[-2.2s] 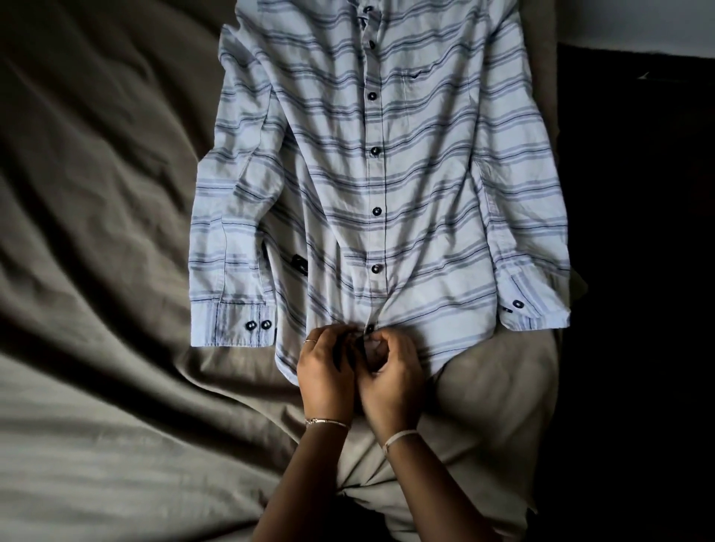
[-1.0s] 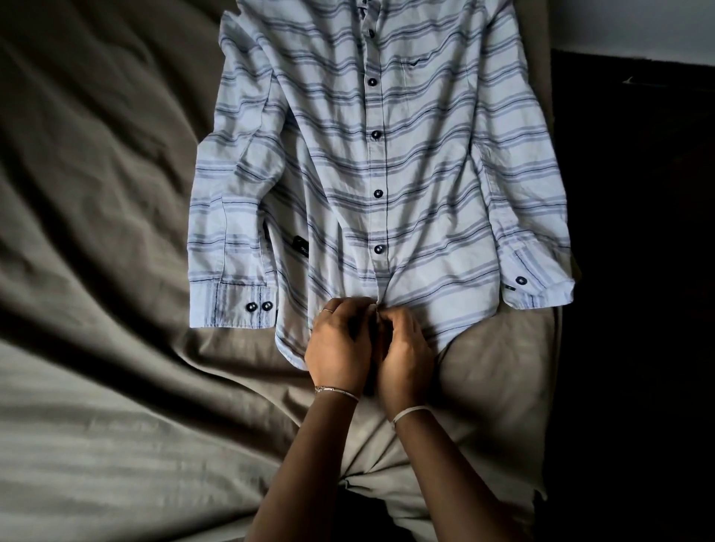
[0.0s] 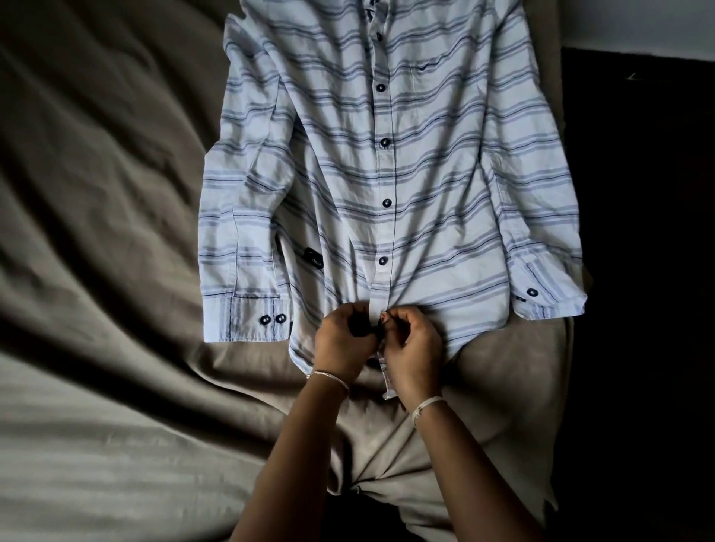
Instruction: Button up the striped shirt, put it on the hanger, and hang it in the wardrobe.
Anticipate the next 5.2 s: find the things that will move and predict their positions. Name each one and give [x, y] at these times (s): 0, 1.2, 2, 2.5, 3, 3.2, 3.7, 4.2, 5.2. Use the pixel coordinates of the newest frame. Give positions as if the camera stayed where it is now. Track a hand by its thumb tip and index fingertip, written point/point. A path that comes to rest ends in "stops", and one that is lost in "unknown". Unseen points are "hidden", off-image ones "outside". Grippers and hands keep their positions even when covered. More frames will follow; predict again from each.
striped shirt on blue hanger: [387, 159] [382, 148] [388, 132] [393, 105] hidden hidden hidden hidden hidden
left hand: [388, 333]/[375, 316] [374, 101]/[361, 51] [372, 112]/[353, 68] [386, 25]/[356, 2] unknown
right hand: [388, 315]/[385, 316] [426, 60]/[430, 29] outside outside unknown

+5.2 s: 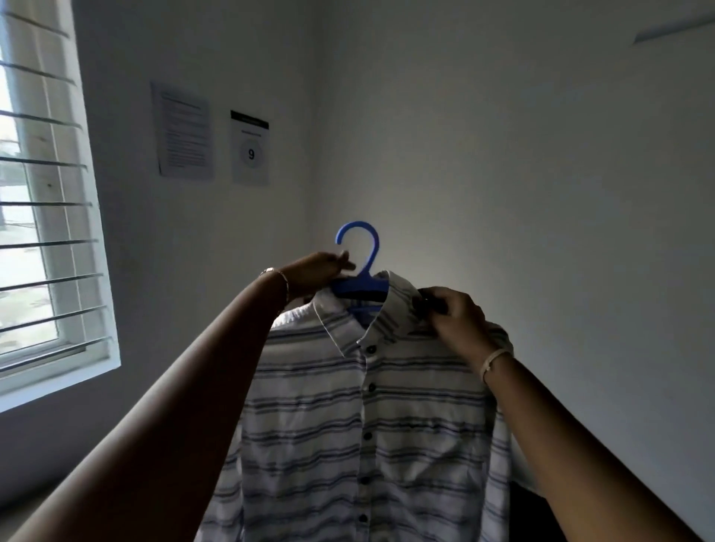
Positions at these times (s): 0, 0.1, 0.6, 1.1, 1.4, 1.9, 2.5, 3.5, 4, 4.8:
striped shirt on blue hanger: [366, 453] [356, 449] [286, 456] [293, 461] [306, 458] [315, 442] [322, 450] [321, 455] [320, 454] [351, 437]
left hand: [349, 254]/[359, 275] [341, 266]/[337, 293] [327, 299]/[341, 281] [324, 291]/[320, 270] [323, 283]/[306, 306] [324, 282]/[317, 281] [320, 294]/[309, 288] [319, 311]/[300, 325] [324, 303]/[309, 318] [346, 301]/[338, 273]
right hand: [415, 301]/[410, 294] [413, 305]/[408, 298] [387, 295]/[382, 325] [351, 293]/[371, 322] [357, 301]/[376, 325] [358, 299]/[382, 322] [359, 287]/[369, 310] [378, 296]/[375, 315] [357, 268]/[369, 291] [386, 263]/[387, 278]

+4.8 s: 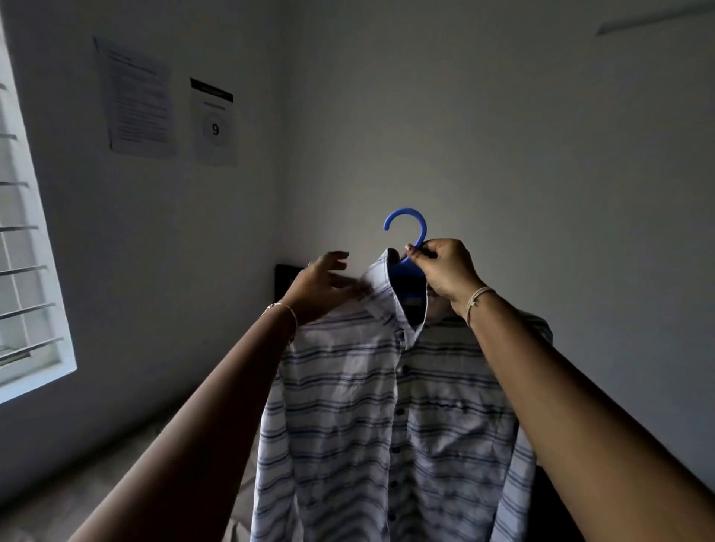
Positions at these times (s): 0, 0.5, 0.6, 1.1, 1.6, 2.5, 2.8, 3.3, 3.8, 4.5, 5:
striped shirt on blue hanger: [397, 425] [428, 469] [448, 501] outside hidden hidden hidden hidden hidden hidden hidden
left hand: [366, 286]/[351, 258] [485, 242]/[479, 255] [517, 259]/[506, 273] outside unknown
right hand: [405, 246]/[405, 261] [468, 293]/[467, 304] [492, 306]/[486, 322] outside unknown

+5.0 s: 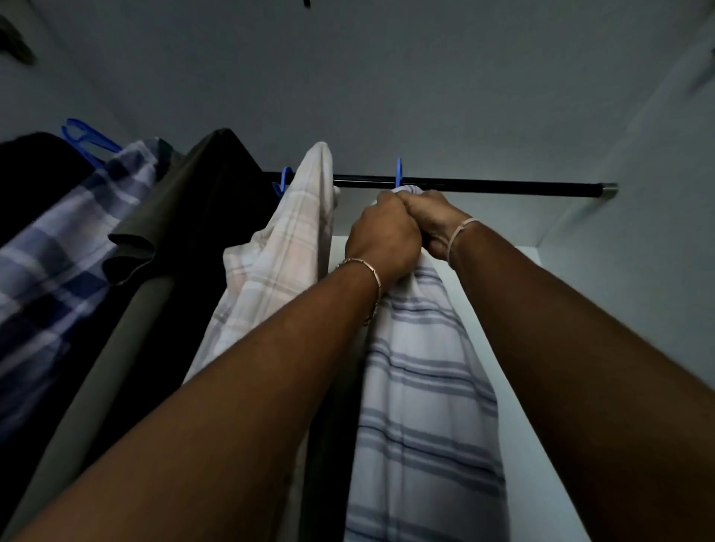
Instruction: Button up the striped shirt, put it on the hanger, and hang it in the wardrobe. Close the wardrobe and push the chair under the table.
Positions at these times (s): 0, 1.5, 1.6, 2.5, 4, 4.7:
striped shirt on blue hanger: [419, 386] [331, 426] [322, 444] [85, 445] stops
left hand: [402, 214]/[399, 205] [352, 231]/[335, 214] [344, 235]/[326, 215] unknown
right hand: [392, 209]/[397, 203] [328, 212]/[337, 227] [328, 216]/[336, 231] unknown

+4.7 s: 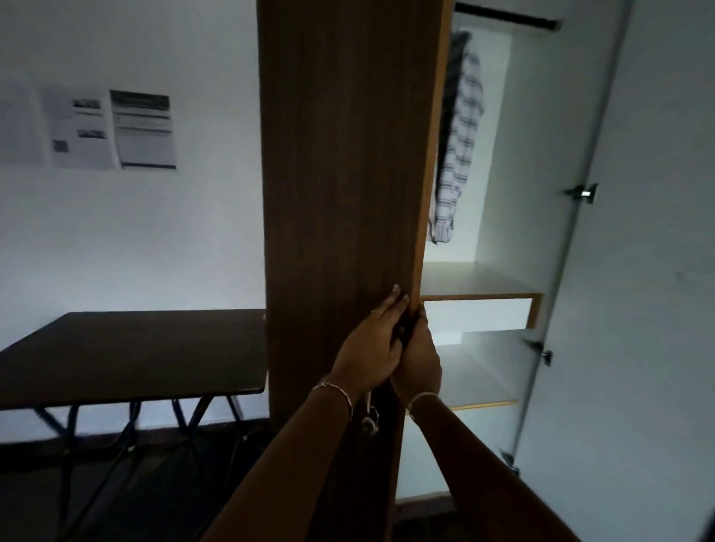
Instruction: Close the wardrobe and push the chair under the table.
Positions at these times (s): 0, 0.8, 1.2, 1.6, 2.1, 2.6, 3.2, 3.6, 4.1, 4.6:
brown wardrobe door with padlock: [344, 235] [373, 217] [373, 216] [367, 213] [361, 211] [355, 211] [359, 214] [367, 224] stops
brown wardrobe door with keyhole: [637, 268] [637, 268] [637, 268] [637, 268] [637, 268] [637, 268] [637, 268] [637, 268] [637, 268] [693, 240]
left hand: [400, 333]/[407, 290] [438, 287]/[437, 243] [433, 281]/[436, 237] [428, 276]/[432, 235] [423, 272]/[428, 234] [418, 269]/[425, 232] [424, 267]/[427, 232] [488, 283]/[487, 255] [667, 318]/[672, 289] outside
right hand: [393, 325]/[410, 307] [458, 287]/[461, 269] [452, 277]/[453, 262] [446, 271]/[445, 261] [439, 267]/[437, 262] [434, 262]/[432, 259] [435, 265]/[437, 261] [501, 285]/[504, 274] [712, 324]/outside outside

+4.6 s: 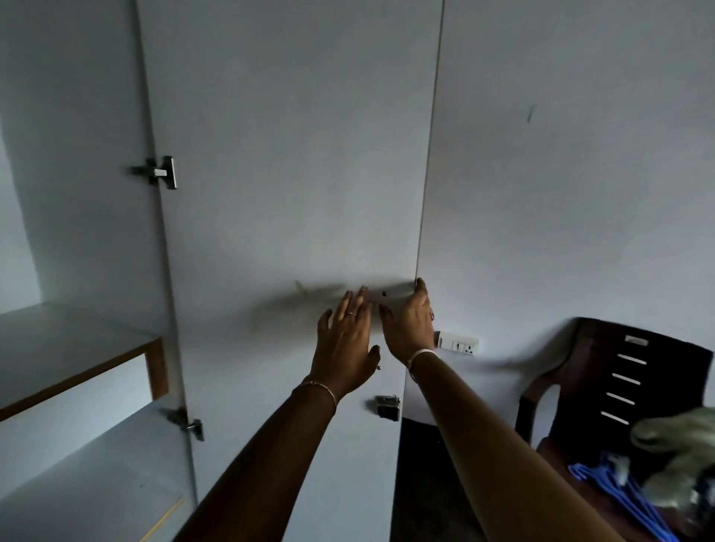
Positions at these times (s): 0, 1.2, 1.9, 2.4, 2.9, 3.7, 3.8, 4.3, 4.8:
brown wardrobe door with keyhole: [296, 246] [185, 285] outside outside outside outside outside outside outside
left hand: [376, 340]/[369, 295] [239, 427]/[161, 377] outside outside outside outside outside outside unknown
right hand: [383, 307]/[418, 280] [165, 389]/[222, 381] outside outside outside outside outside outside unknown

